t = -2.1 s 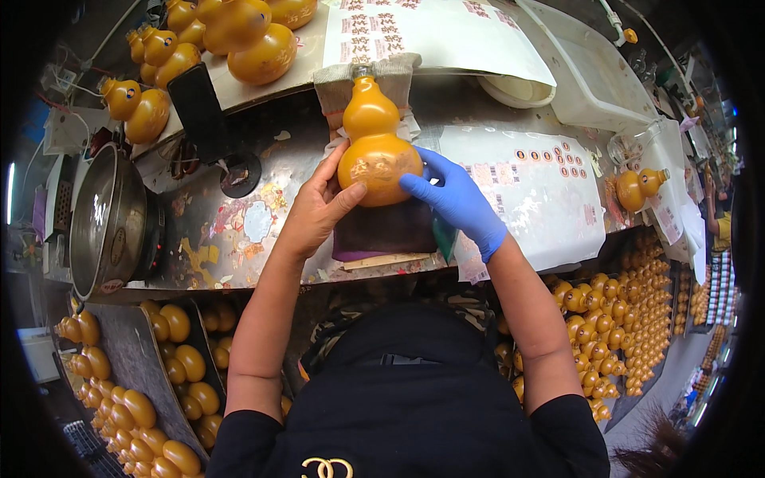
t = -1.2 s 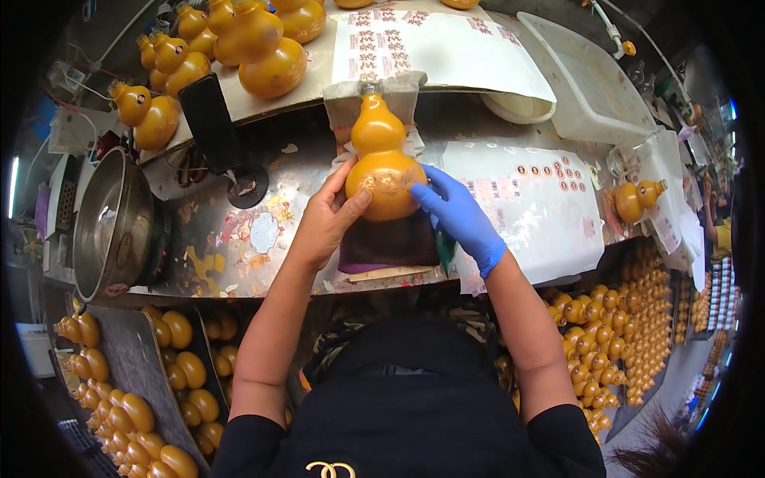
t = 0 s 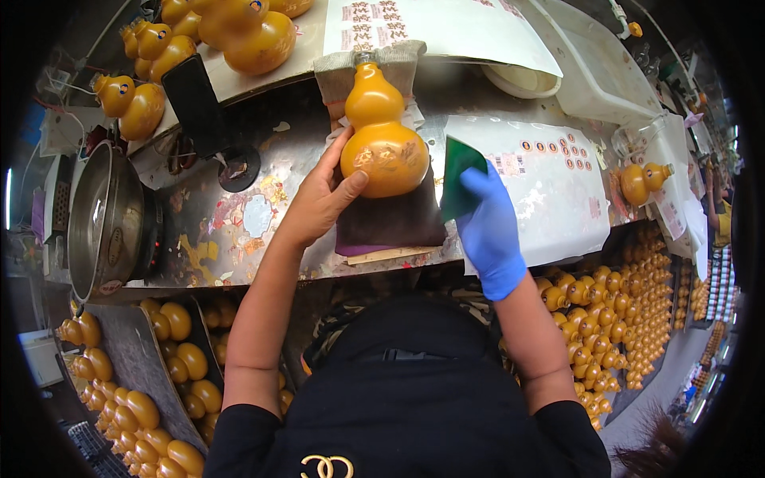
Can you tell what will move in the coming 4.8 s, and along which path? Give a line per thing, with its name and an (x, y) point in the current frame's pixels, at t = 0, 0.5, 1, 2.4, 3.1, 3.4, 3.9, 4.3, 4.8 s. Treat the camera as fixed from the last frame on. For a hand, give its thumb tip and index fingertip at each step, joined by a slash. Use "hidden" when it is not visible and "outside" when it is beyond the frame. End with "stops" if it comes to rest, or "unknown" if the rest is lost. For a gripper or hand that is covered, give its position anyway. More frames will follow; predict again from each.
green squeegee card: (459, 177) (428, 189) (465, 189) (436, 224) (437, 218) (441, 220) (440, 215) stops
left hand: (368, 171)/(351, 131) (370, 178)/(349, 135) (363, 156)/(358, 130) (371, 166)/(351, 133) (361, 155)/(354, 131) (352, 154)/(356, 138) (393, 151)/(350, 117) (380, 135)/(358, 117) (362, 151)/(361, 139)
right hand: (468, 167)/(454, 157) (421, 196)/(439, 175) (451, 194)/(474, 175) (400, 166)/(413, 144) (399, 149)/(403, 142) (408, 151)/(405, 147) (415, 145)/(404, 148) (417, 143)/(405, 147) (405, 150)/(404, 144)

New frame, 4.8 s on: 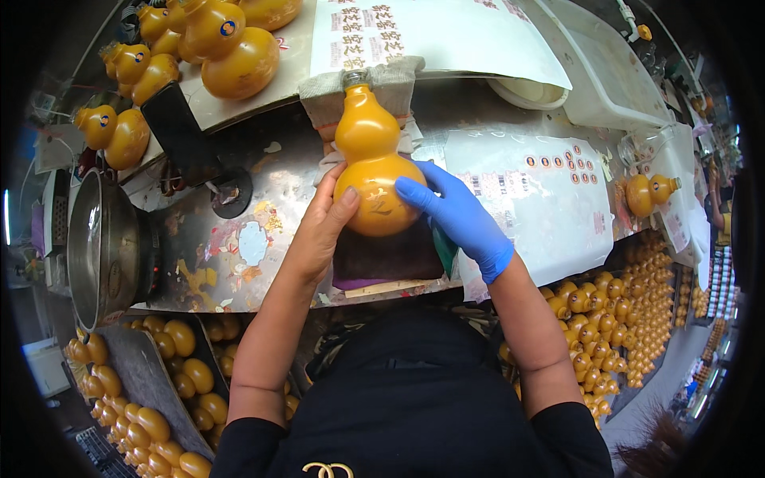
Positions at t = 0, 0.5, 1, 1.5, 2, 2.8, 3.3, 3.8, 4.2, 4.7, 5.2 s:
green squeegee card: (443, 247) (456, 212) (433, 189) (421, 173) (445, 160) (411, 176) (386, 247) (378, 190) (357, 137) (413, 167) (431, 176)
left hand: (353, 185)/(354, 164) (322, 174)/(338, 156) (346, 185)/(344, 155) (341, 182)/(347, 163) (386, 177)/(340, 129) (378, 225)/(326, 139) (395, 222)/(340, 141) (395, 227)/(332, 147) (402, 232)/(336, 147) (351, 180)/(343, 145) (331, 165)/(344, 148)
right hand: (400, 183)/(400, 167) (450, 153)/(420, 169) (431, 183)/(448, 164) (421, 181)/(426, 147) (440, 164)/(450, 135) (414, 184)/(410, 150) (413, 268)/(379, 262) (376, 193)/(367, 162) (355, 147)/(351, 119) (410, 165)/(413, 138) (428, 166)/(440, 155)

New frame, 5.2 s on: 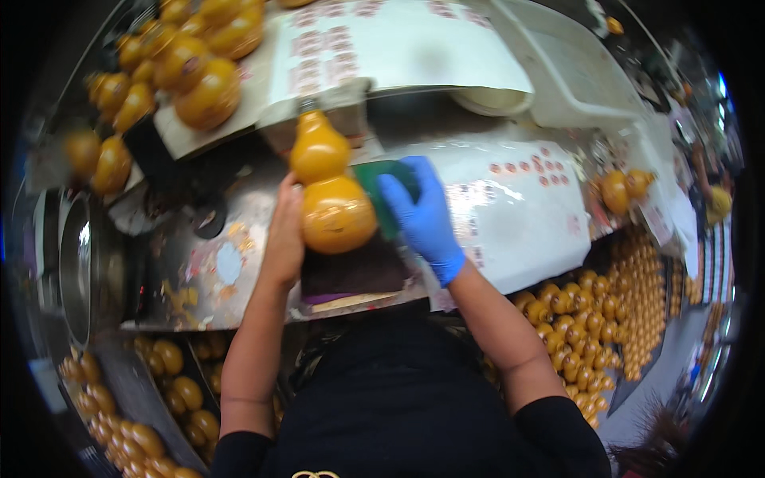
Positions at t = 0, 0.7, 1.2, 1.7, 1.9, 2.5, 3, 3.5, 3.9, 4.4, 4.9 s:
green squeegee card: (385, 191) (513, 186) (523, 183) (516, 181) (477, 198) (399, 183) (397, 213) stops
small round blue and red decal: hidden (486, 167) (486, 166) (479, 127) (400, 148) (321, 155) (324, 158) (324, 156) (325, 160) stops
left hand: (291, 188)/(305, 170) (268, 212)/(263, 189) (262, 203)/(261, 184) (285, 161)/(300, 147) (314, 162)/(316, 145) (303, 155)/(318, 144) (311, 160)/(317, 145) (310, 154)/(319, 143) (309, 155)/(320, 143) (306, 157)/(320, 145) (308, 151)/(323, 144)
right hand: (381, 182)/(394, 170) (500, 155)/(494, 144) (492, 165)/(492, 150) (483, 129)/(482, 134) (412, 153)/(414, 150) (326, 159)/(337, 142) (325, 158)/(345, 157) (323, 153)/(341, 158) stops

